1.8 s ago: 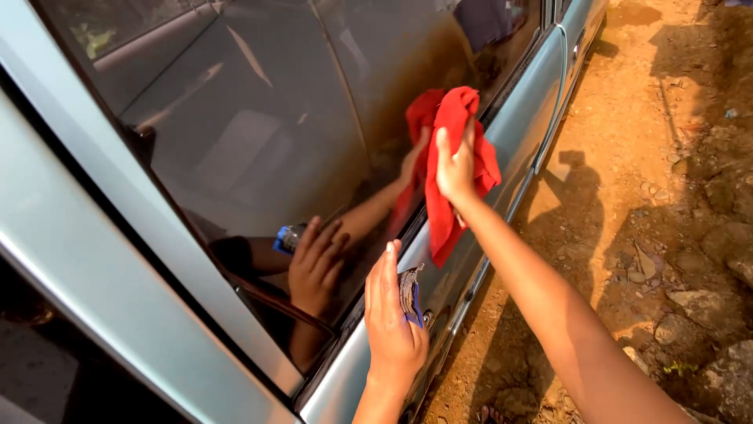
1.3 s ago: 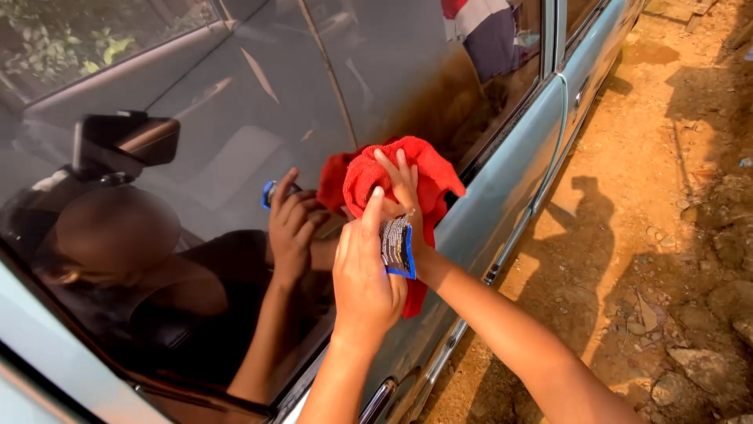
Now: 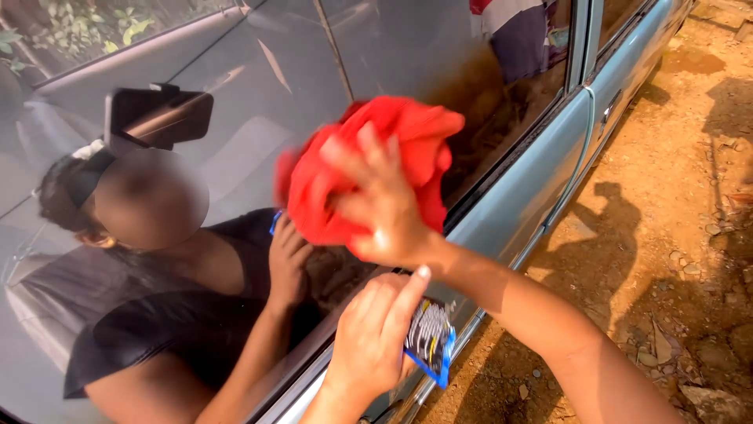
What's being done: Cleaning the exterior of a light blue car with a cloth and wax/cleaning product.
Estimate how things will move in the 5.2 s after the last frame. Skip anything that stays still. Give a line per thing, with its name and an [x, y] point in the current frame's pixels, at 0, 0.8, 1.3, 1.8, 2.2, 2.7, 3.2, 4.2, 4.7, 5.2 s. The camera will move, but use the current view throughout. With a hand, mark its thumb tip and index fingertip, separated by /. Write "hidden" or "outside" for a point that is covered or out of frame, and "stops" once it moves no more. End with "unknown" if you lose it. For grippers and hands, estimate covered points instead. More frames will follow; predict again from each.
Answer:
red microfiber cloth: [374, 174] [310, 231] [498, 208] [326, 416] outside outside outside outside [471, 358] [496, 252]
blue and black product sachet: [429, 339] [450, 417] [402, 334] outside outside outside outside outside outside [418, 388]
left hand: [434, 330]/[420, 267] [443, 389]/[456, 335] [404, 331]/[396, 283] outside outside outside outside outside outside/[398, 410] [415, 385]/[418, 358]
right hand: [354, 211]/[347, 189] [295, 293]/[281, 252] [473, 198]/[482, 190] outside/[331, 381] outside outside outside outside [467, 362]/[475, 338] [486, 230]/[492, 218]

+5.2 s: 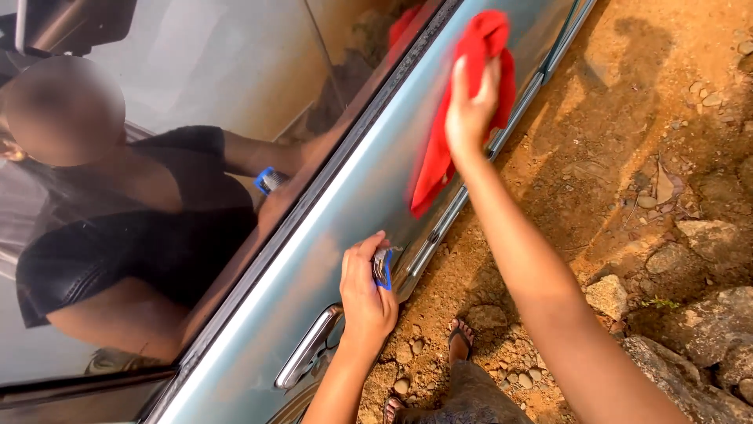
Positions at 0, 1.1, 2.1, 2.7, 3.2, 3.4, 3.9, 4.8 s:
red microfiber cloth: [471, 100] [520, 7] [563, 8] [520, 87] [501, 134] [445, 179] [420, 244] [423, 274]
blue and black product sachet: [382, 266] [503, 150] [538, 134] [496, 220] [473, 260] [448, 301] [393, 370] [430, 328]
left hand: [381, 264]/[379, 236] [499, 149]/[504, 107] [535, 138]/[535, 102] [491, 222]/[486, 196] [468, 260]/[463, 238] [440, 302]/[438, 278] [391, 373]/[387, 346] [429, 330]/[428, 307]
right hand: [455, 72]/[463, 54] outside outside [513, 85]/[517, 75] [503, 121]/[505, 119] [466, 152]/[476, 134] [413, 248]/[409, 237] [435, 257]/[438, 257]

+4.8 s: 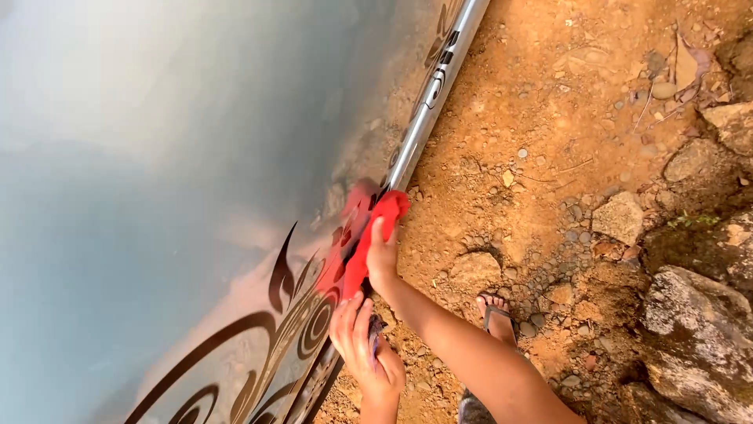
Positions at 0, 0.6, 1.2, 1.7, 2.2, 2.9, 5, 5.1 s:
red microfiber cloth: [373, 236] [384, 233] [82, 223] outside hidden hidden hidden hidden
blue and black product sachet: [375, 334] [414, 293] outside outside hidden hidden hidden hidden
left hand: [375, 334]/[367, 301] [411, 294]/[405, 262] [332, 418]/[305, 388] outside unknown
right hand: [385, 210]/[393, 207] [393, 191]/[392, 195] outside outside unknown

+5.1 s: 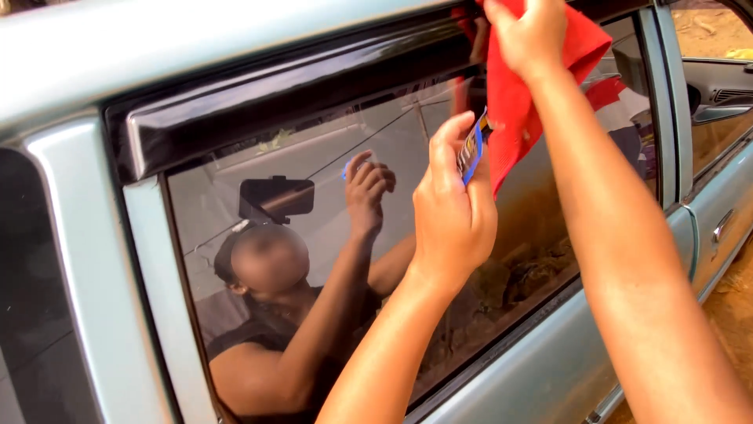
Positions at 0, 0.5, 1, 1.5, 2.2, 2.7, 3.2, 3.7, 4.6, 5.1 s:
red microfiber cloth: hidden [601, 47] [605, 71] [293, 47] outside outside outside outside outside outside
blue and black product sachet: [473, 148] [541, 24] [543, 21] [254, 162] hidden hidden hidden outside outside outside
left hand: [474, 150]/[458, 111] [521, 45]/outside [520, 39]/outside [272, 197]/[222, 123] unknown

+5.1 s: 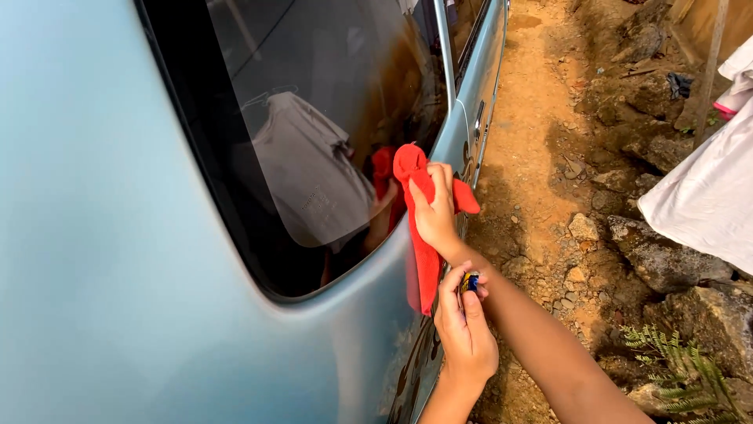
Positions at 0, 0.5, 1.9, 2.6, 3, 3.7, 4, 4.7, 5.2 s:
red microfiber cloth: [426, 212] [439, 183] [517, 268] [512, 265] [518, 267] [468, 179] [436, 109] [414, 85] [412, 58]
blue and black product sachet: [469, 284] [471, 224] [482, 234] [477, 230] [484, 235] [446, 208] [439, 209] [505, 167] [534, 79]
left hand: [465, 292]/[463, 267] [469, 229]/[453, 200] [479, 242]/[475, 233] [472, 240]/[471, 232] [479, 241]/[479, 233] [453, 212]/[445, 198] [446, 211]/[438, 192] [497, 171]/[504, 138] [520, 98]/[535, 51]
right hand: [410, 179]/[419, 170] [424, 180]/[427, 157] [522, 230]/[493, 233] [517, 227]/[490, 226] [522, 231]/[496, 229] [466, 156]/[460, 145] [413, 86]/[425, 61] [391, 69]/[404, 30] [387, 24]/outside

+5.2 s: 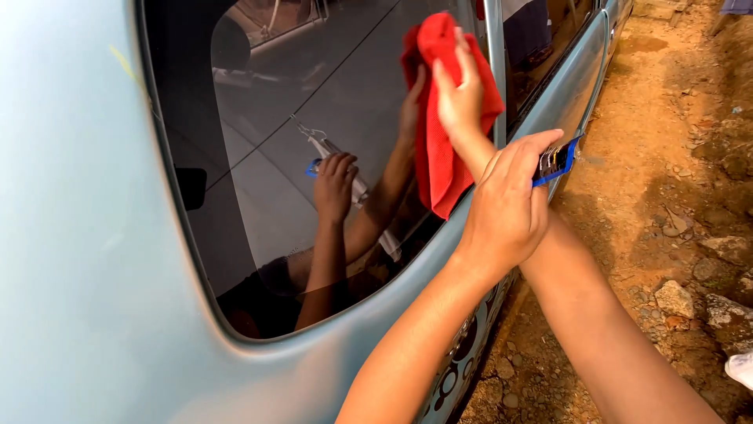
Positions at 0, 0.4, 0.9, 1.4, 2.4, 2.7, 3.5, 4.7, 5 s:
red microfiber cloth: [453, 106] [451, 44] outside [488, 165] [452, 254] [460, 289] [477, 321] outside outside
blue and black product sachet: [554, 161] [553, 87] [561, 94] [592, 140] [387, 367] outside outside outside outside
left hand: [538, 178]/[556, 133] [535, 109]/[547, 59] [534, 122]/[555, 66] [565, 158]/[583, 110] [381, 367]/[391, 339] [459, 410]/[468, 384] outside/[433, 402] outside outside
right hand: [430, 72]/[449, 38] [423, 12]/outside outside [479, 114]/[490, 96] [435, 241]/[448, 218] [449, 277]/[463, 251] [481, 299]/[478, 292] outside outside

